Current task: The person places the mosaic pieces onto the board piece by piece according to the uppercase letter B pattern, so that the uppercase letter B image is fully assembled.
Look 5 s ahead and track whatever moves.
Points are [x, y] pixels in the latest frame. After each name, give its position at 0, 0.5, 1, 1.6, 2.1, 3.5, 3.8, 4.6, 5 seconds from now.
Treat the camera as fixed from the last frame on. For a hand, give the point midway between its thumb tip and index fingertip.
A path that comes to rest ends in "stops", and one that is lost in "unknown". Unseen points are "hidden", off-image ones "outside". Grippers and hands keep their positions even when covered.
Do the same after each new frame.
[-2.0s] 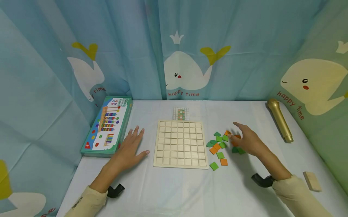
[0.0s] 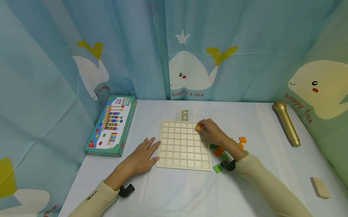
orange square tile: [198, 128] [179, 128] stops
light green square tile: [230, 140] [230, 140] [230, 140] [229, 139] [229, 139] [198, 126] [187, 128] [184, 130] [184, 130]
right hand: [205, 128] [185, 128] [183, 132] [213, 132] [236, 139] [205, 126] [193, 129] [193, 132] [215, 132]

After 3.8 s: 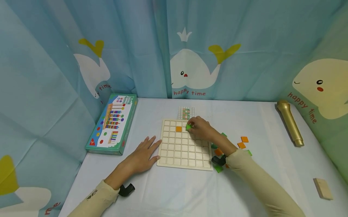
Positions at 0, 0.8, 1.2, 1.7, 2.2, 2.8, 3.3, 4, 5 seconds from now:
dark green quarter-circle tile: [223, 135] [223, 135] [224, 133] [224, 131] [220, 127] [219, 126] [211, 125] [192, 129] [191, 130]
right hand: [195, 128] [194, 132] [216, 131] [228, 132] [227, 125] [226, 127] [217, 125] [197, 130] [233, 131]

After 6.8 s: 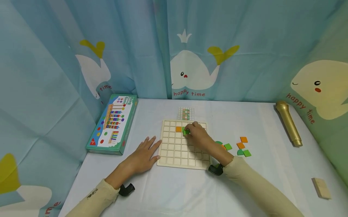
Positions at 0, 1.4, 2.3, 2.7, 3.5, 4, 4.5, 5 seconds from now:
light green square tile: [185, 132] [178, 135] stops
orange square tile: [244, 139] hidden [232, 134] [227, 132] [194, 135] stops
right hand: [192, 134] [237, 134] [239, 135] [234, 133] [201, 136] [198, 139] [208, 138] [249, 146]

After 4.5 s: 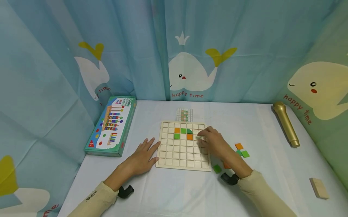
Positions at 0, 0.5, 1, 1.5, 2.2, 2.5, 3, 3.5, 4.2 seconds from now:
orange square tile: [239, 146] [238, 146] [226, 139] [219, 133] [182, 138] [177, 142] stops
right hand: [206, 139] [247, 147] [233, 141] [226, 133] [190, 139] [184, 143] [188, 145] [226, 146] [232, 145]

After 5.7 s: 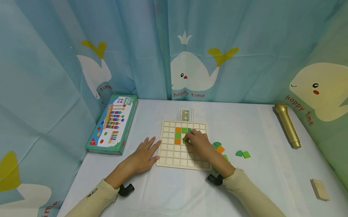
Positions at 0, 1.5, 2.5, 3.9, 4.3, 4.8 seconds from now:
dark green quarter-circle tile: [217, 144] [216, 142] [216, 137] [215, 137] [201, 141] [191, 142]
right hand: [192, 143] [226, 140] [223, 137] [222, 137] [208, 142] [196, 145]

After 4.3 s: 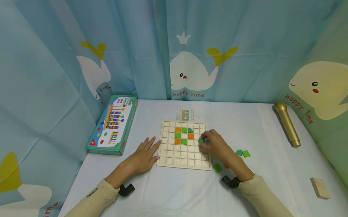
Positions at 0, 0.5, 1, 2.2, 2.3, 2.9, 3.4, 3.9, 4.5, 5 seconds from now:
dark green quarter-circle tile: [201, 140] [191, 141] [191, 142] [190, 142] [190, 142] [190, 142] [190, 142] hidden hidden hidden
light green square tile: [246, 154] [246, 154] [246, 154] [246, 153] [247, 152] [236, 139] [216, 133] [188, 142] [177, 147] [177, 148]
right hand: [208, 141] [196, 144] [197, 145] [253, 152] [254, 152] [243, 140] [224, 134] [196, 142] [184, 150] [189, 150]

